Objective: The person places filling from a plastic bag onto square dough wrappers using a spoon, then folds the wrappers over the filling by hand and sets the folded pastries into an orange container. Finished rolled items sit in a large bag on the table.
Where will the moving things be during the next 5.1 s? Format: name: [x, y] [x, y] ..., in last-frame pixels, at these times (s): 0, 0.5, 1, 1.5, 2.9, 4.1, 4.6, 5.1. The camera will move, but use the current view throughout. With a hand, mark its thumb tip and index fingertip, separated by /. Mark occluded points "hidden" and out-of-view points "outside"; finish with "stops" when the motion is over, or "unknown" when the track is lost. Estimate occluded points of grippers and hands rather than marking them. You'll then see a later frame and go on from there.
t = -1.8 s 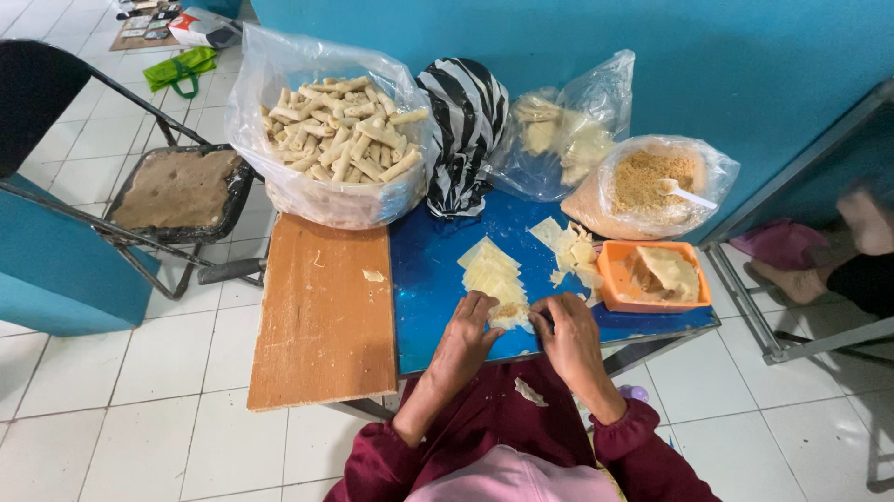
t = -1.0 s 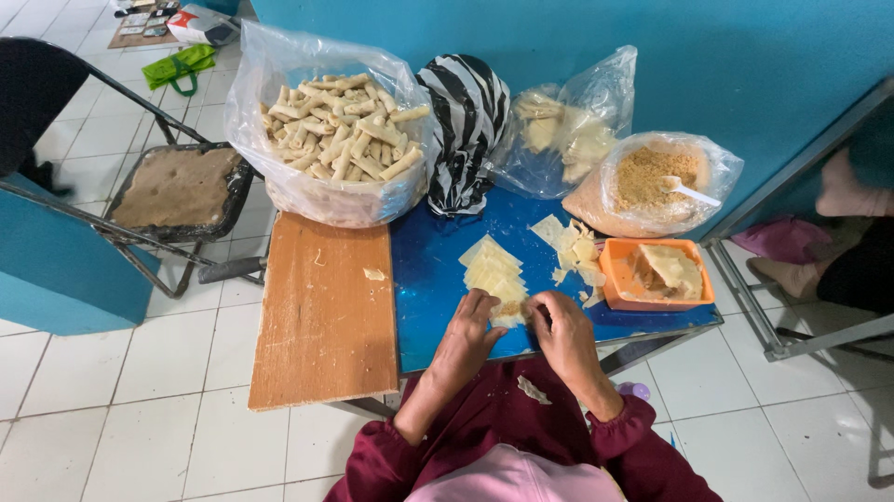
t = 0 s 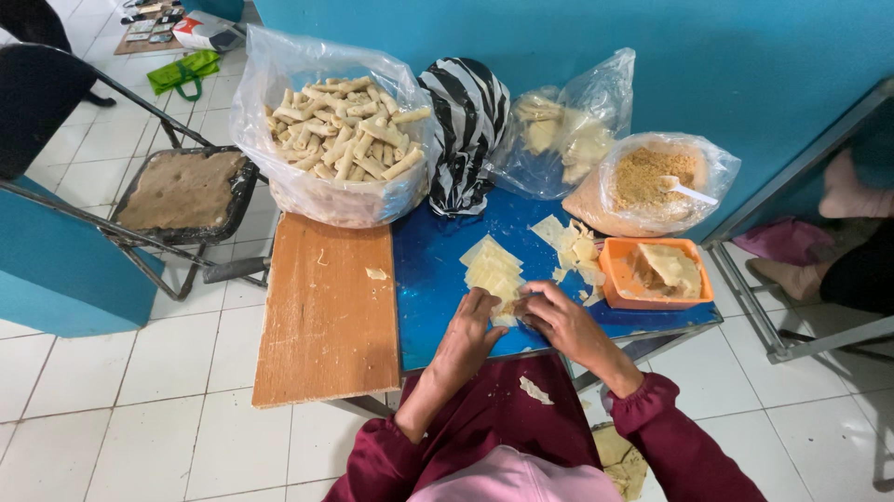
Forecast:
white plastic spoon: [687, 191] [687, 191] [687, 191] [687, 191] [687, 191] [679, 193] [660, 205] [662, 197]
square dough wrapper: [504, 308] [507, 304] [503, 302] [501, 303] [496, 279] hidden hidden hidden
left hand: [505, 331]/[498, 299] [499, 317]/[503, 308] [496, 297]/[495, 298] [497, 305]/[497, 297] [500, 331]/[500, 308] stops
right hand: [529, 321]/[521, 309] [517, 299]/[520, 292] [514, 306]/[508, 296] [508, 306]/[508, 297] [516, 281]/[495, 250] [692, 199]/[691, 194] [675, 213]/[674, 205] [684, 206]/[683, 196]

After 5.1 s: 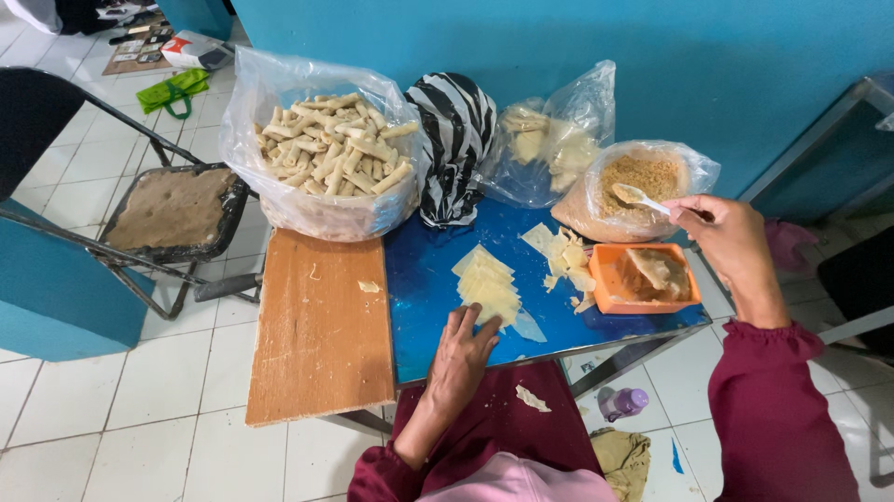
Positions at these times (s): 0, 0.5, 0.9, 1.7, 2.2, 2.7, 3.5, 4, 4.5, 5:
white plastic spoon: [648, 202] [522, 291] [512, 308] [667, 180] [645, 197] stops
left hand: [497, 339]/[498, 317] [477, 320]/[461, 314] [473, 320]/[465, 319] [476, 316]/[473, 306] [477, 321]/[473, 302] [477, 318]/[476, 298] [498, 332]/[489, 305] [485, 301]/[485, 298] [488, 318]/[491, 304] [487, 315]/[489, 298]
right hand: [670, 211]/[668, 201] [549, 296]/[541, 289] [536, 315]/[529, 306] [678, 188]/[682, 183] [524, 311]/[528, 299] [521, 306]/[519, 298] [513, 313]/[513, 305] [506, 300]/[506, 292] [501, 310]/[501, 301] [501, 302]/[502, 297]

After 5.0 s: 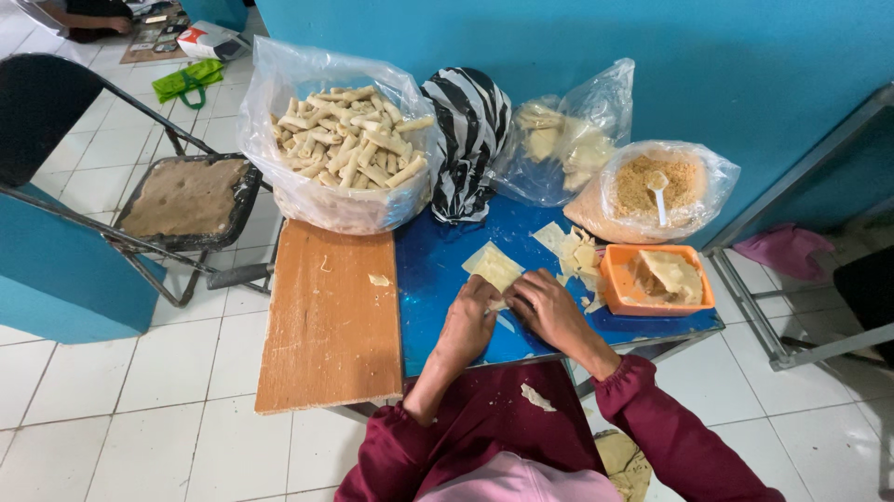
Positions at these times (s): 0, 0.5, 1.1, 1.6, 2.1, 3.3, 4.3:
square dough wrapper: [499, 303] [500, 300] [497, 295] [496, 292] [491, 271] hidden hidden
left hand: [495, 313]/[497, 296] [496, 303]/[496, 297] [493, 291]/[491, 294] [495, 302]/[493, 290] [495, 318]/[494, 300] stops
right hand: [510, 300]/[511, 295] [506, 309]/[507, 296] [505, 305]/[505, 293] [516, 304]/[511, 286] [517, 280]/[494, 251] [625, 170]/[617, 163] [694, 222]/[685, 209]

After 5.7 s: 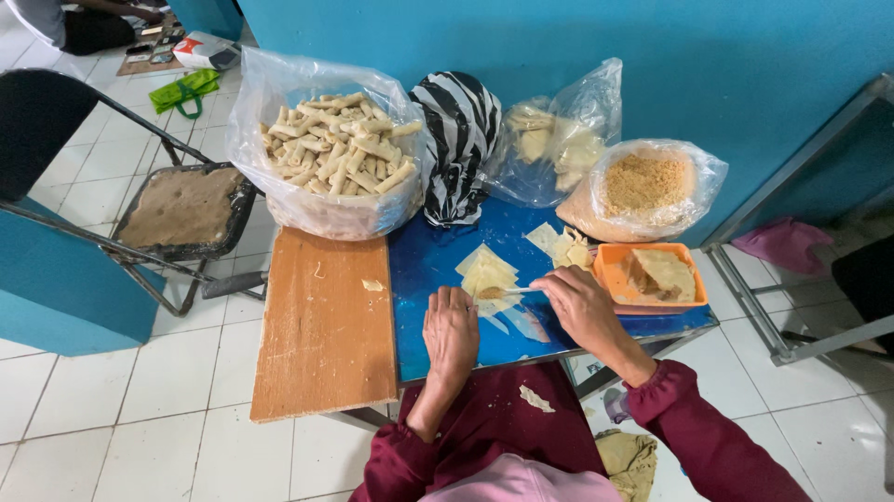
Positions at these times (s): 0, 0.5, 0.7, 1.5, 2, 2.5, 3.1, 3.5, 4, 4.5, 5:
white plastic spoon: [514, 290] [563, 252] [668, 185] [646, 195] stops
square dough wrapper: [493, 293] [495, 292] [496, 291] [496, 293] [494, 297] [494, 291] [489, 293] [487, 291] [486, 292] [483, 290] [485, 268]
left hand: [474, 308]/[467, 304] [480, 304]/[474, 295] [486, 304]/[478, 291] [493, 318]/[484, 292] [493, 320]/[487, 293] [488, 301]/[485, 295] [482, 299]/[483, 300] [484, 296]/[484, 290] [481, 299]/[480, 289] [478, 298]/[473, 284] [467, 311]/[478, 290]
right hand: [547, 293]/[537, 284] [611, 275]/[602, 263] [700, 212]/[695, 206] [522, 297]/[525, 291] [510, 308]/[507, 296] [498, 285]/[502, 281] [496, 304]/[495, 294] [493, 294]/[490, 285] [495, 295]/[490, 283] [506, 299]/[491, 282] [498, 265]/[469, 234]

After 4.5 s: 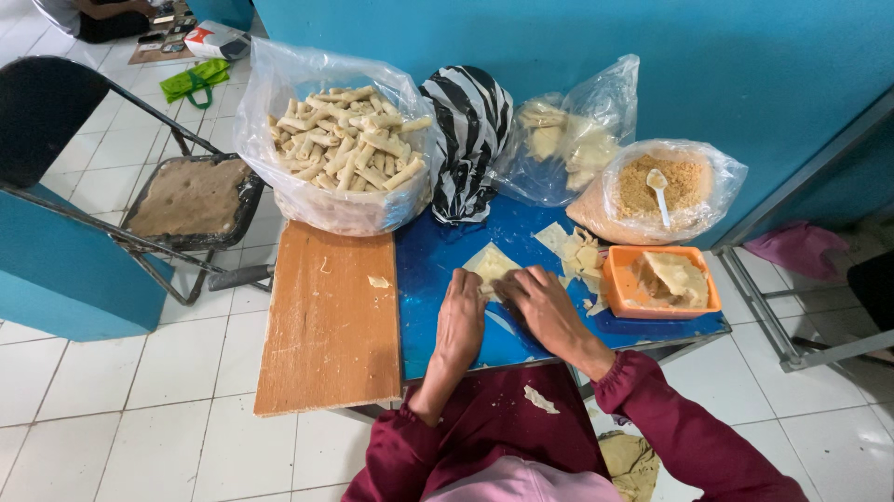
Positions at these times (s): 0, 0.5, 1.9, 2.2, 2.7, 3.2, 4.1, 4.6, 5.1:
white plastic spoon: [659, 197] [659, 197] [659, 192] [662, 203] [655, 214] [523, 325] [643, 246] [648, 202] [648, 202]
square dough wrapper: [489, 289] [492, 267] hidden hidden hidden hidden hidden hidden hidden
square dough wrapper: hidden hidden [506, 279] [509, 281] [503, 314] [491, 315] stops
stack of square dough wrappers: [492, 264] [492, 264] [501, 264] [504, 266] [501, 302] [488, 299] stops
left hand: [484, 297]/[479, 282] [473, 309]/[484, 289] [475, 274]/[478, 256] [479, 271]/[484, 249] [485, 285]/[481, 286] [469, 329]/[460, 309] [474, 328]/[473, 327] [476, 334]/[471, 319] [480, 334]/[477, 318]
right hand: [513, 298]/[498, 281] [505, 264]/[476, 232] [667, 215]/[672, 193] [688, 218]/[682, 208] [686, 239]/[681, 221] [556, 333]/[546, 321] [674, 275]/[672, 263] [540, 316]/[541, 308] [519, 344]/[524, 322]

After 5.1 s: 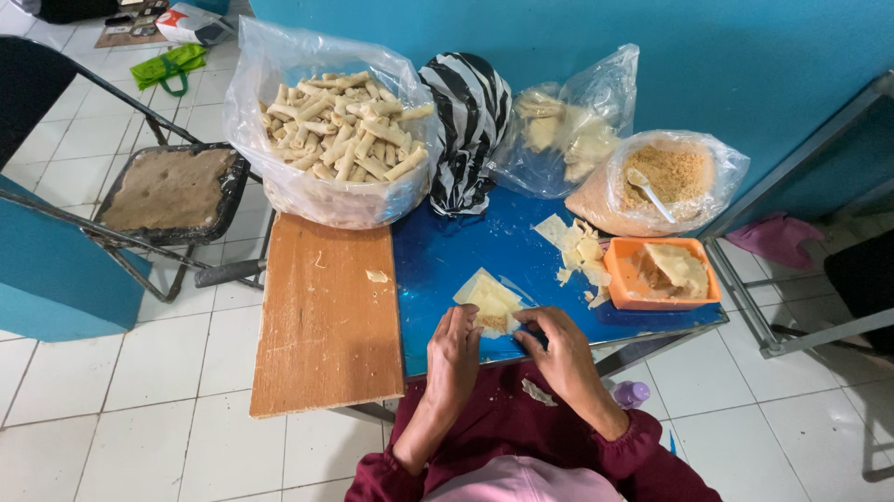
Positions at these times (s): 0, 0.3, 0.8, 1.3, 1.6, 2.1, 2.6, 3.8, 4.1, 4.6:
left hand: [478, 327]/[475, 312] [485, 323]/[481, 306] [494, 341]/[491, 317] [483, 310]/[486, 307] [491, 317]/[484, 312] [483, 306]/[482, 306] [485, 309]/[480, 302] [472, 334]/[483, 310] [476, 333]/[483, 311] [480, 332]/[482, 312]
right hand: [516, 336]/[521, 315] [513, 338]/[506, 314] [508, 323]/[509, 315] [501, 317]/[497, 309] [498, 320]/[498, 311] [496, 311]/[497, 303] [508, 320]/[500, 298] [563, 161]/[535, 153] [670, 211]/[675, 189] [677, 198]/[673, 188]

